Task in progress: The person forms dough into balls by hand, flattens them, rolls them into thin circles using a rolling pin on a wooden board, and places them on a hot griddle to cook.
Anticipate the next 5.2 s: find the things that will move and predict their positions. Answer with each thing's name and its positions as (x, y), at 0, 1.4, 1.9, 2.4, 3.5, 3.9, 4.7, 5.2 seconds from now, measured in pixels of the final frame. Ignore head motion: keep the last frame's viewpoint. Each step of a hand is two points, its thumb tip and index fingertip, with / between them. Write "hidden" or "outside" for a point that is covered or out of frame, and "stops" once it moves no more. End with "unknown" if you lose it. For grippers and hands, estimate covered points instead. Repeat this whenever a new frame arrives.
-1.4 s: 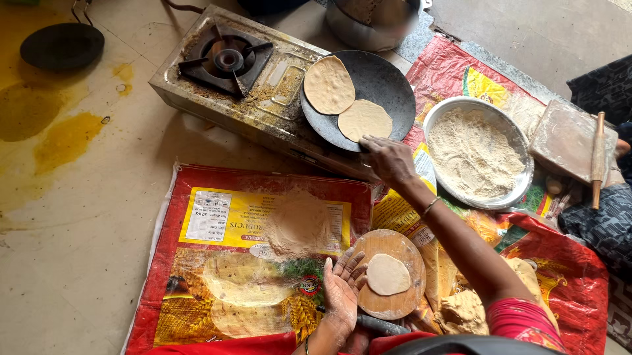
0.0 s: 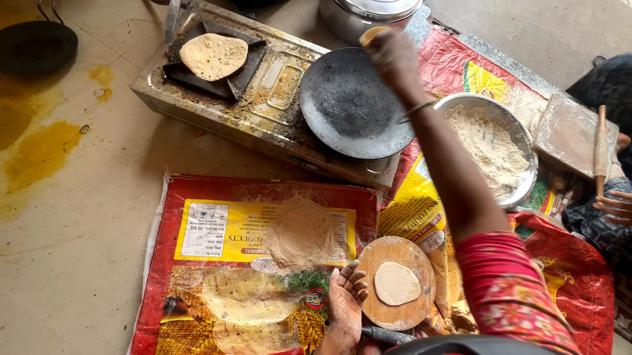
round flatbread: (373, 36) (395, 69) stops
small dough ball: hidden hidden (486, 345) (385, 262) (452, 295) (458, 291) (412, 271) (381, 274)
left hand: (335, 271)/(353, 264) (414, 296)/(425, 296) (406, 290)/(417, 289) (365, 236)/(385, 229) (414, 277)/(407, 207) (472, 307)/(428, 206) (369, 250)/(391, 204) (352, 239)/(360, 263)
right hand: (370, 45)/(370, 49) (471, 323)/(484, 306) (471, 324)/(481, 323) (399, 329)/(407, 271) (467, 277)/(434, 217) (458, 279)/(442, 200) (413, 249)/(422, 194) (399, 285)/(400, 273)

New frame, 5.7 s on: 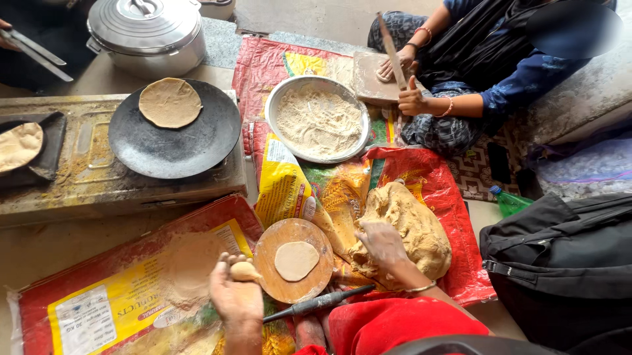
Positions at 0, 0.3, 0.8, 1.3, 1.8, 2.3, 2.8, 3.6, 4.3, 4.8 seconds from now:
steel bowl of flour: (317, 119) (317, 119) (317, 119) (317, 119) (317, 119) (316, 122) (322, 136) (333, 161) (327, 164) (327, 164)
small dough ball: (244, 271) (281, 283) (298, 264) (314, 248) (329, 233) (391, 120) (391, 120) (391, 120) (391, 120) hidden
left hand: (211, 264)/(220, 257) (267, 263)/(280, 270) (265, 264)/(270, 222) (251, 274)/(258, 219) (227, 253)/(258, 225) (262, 249)/(285, 234) (265, 254)/(287, 241) (254, 310)/(268, 298) (281, 307)/(293, 297) (300, 302)/(310, 296)
right hand: (355, 234)/(364, 225) (357, 252)/(359, 225) (285, 315)/(235, 269) (288, 330)/(233, 275) (329, 223)/(320, 221) (359, 154)/(370, 148) (351, 173)/(356, 172) (354, 208)/(388, 185) (329, 182)/(331, 164) (391, 226)/(390, 218)

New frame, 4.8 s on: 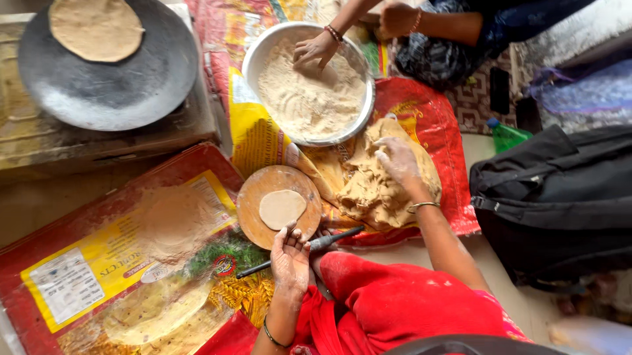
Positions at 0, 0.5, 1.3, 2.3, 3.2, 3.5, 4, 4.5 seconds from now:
small dough ball: hidden hidden hidden (250, 248) (235, 254) (258, 246) (247, 248) (258, 249)
left hand: (281, 231)/(291, 225) (312, 219)/(321, 215) (264, 216)/(276, 207) (194, 229)/(222, 173) (165, 266)/(152, 179) (206, 293)/(194, 190) (177, 263)/(186, 181) (212, 261)/(177, 187)
right hand: (376, 155)/(375, 147) (373, 173)/(388, 146) (353, 160)/(364, 169) (254, 244)/(198, 191) (255, 258)/(200, 205) (257, 214)/(222, 149) (253, 250)/(205, 211) (256, 224)/(231, 160)

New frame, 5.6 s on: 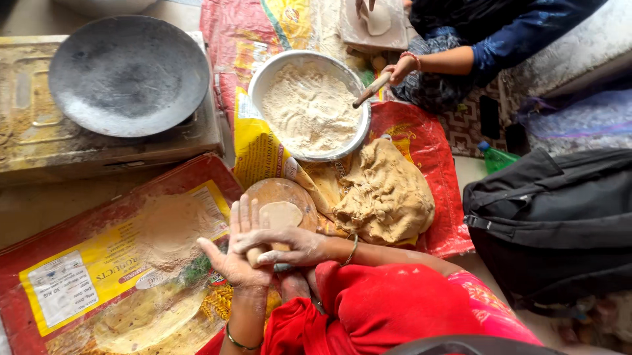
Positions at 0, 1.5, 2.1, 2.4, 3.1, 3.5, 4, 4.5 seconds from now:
small dough ball: hidden hidden (233, 228) (223, 234) (240, 239) (253, 242) (263, 239) (269, 237)
left hand: (196, 241)/(238, 199) (237, 250)/(256, 235) (205, 217)/(222, 201) (195, 217)/(216, 204) (178, 232)/(197, 178) (203, 235)/(198, 178) (227, 227)/(233, 202) (251, 224)/(262, 218)
right hand: (265, 257)/(245, 242) (360, 195)/(379, 192) (246, 268)/(227, 224) (216, 212)/(206, 204) (267, 251)/(207, 219) (270, 217)/(233, 173) (225, 220)/(208, 189) (359, 194)/(373, 186)

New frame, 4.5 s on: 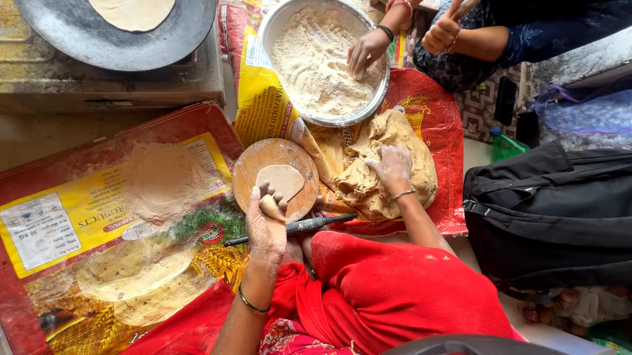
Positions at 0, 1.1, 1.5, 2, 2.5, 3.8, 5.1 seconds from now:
small dough ball: (272, 207) (219, 216) (225, 216) (235, 216) (249, 216) hidden (400, 77)
left hand: (254, 193)/(264, 186) (194, 201)/(212, 198) (210, 190)/(229, 181) (191, 212)/(220, 162) (184, 240)/(186, 168) (219, 208)/(243, 163) (181, 228)/(210, 194)
right hand: (365, 165)/(380, 158) (239, 274)/(222, 221) (210, 237)/(195, 191) (255, 248)/(198, 212) (267, 207)/(211, 167) (248, 296)/(172, 244) (400, 67)/(399, 62)

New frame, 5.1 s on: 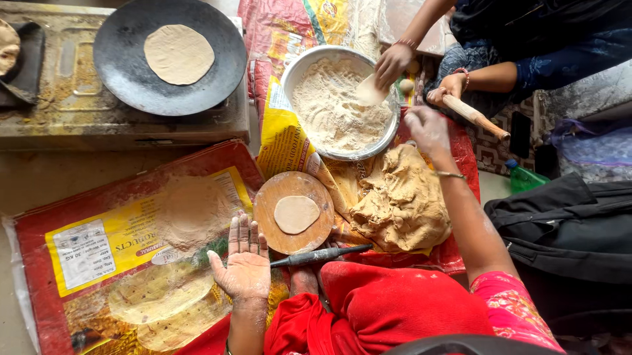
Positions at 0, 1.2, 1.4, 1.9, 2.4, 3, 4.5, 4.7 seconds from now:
small dough ball: hidden hidden hidden hidden (367, 215) (261, 213) (271, 251) (287, 246)
left hand: (206, 251)/(234, 220) (238, 233)/(253, 220) (247, 230)/(260, 219) (245, 238)/(257, 228) (245, 220)/(257, 210) (238, 194)/(259, 196) (237, 261)/(199, 175) (253, 274)/(245, 189)
right hand: (414, 111)/(414, 107) (372, 200)/(382, 189) (353, 212)/(366, 189) (348, 210)/(374, 207) (357, 212)/(376, 225) (287, 220)/(279, 225) (299, 241)/(255, 186) (289, 212)/(256, 156)

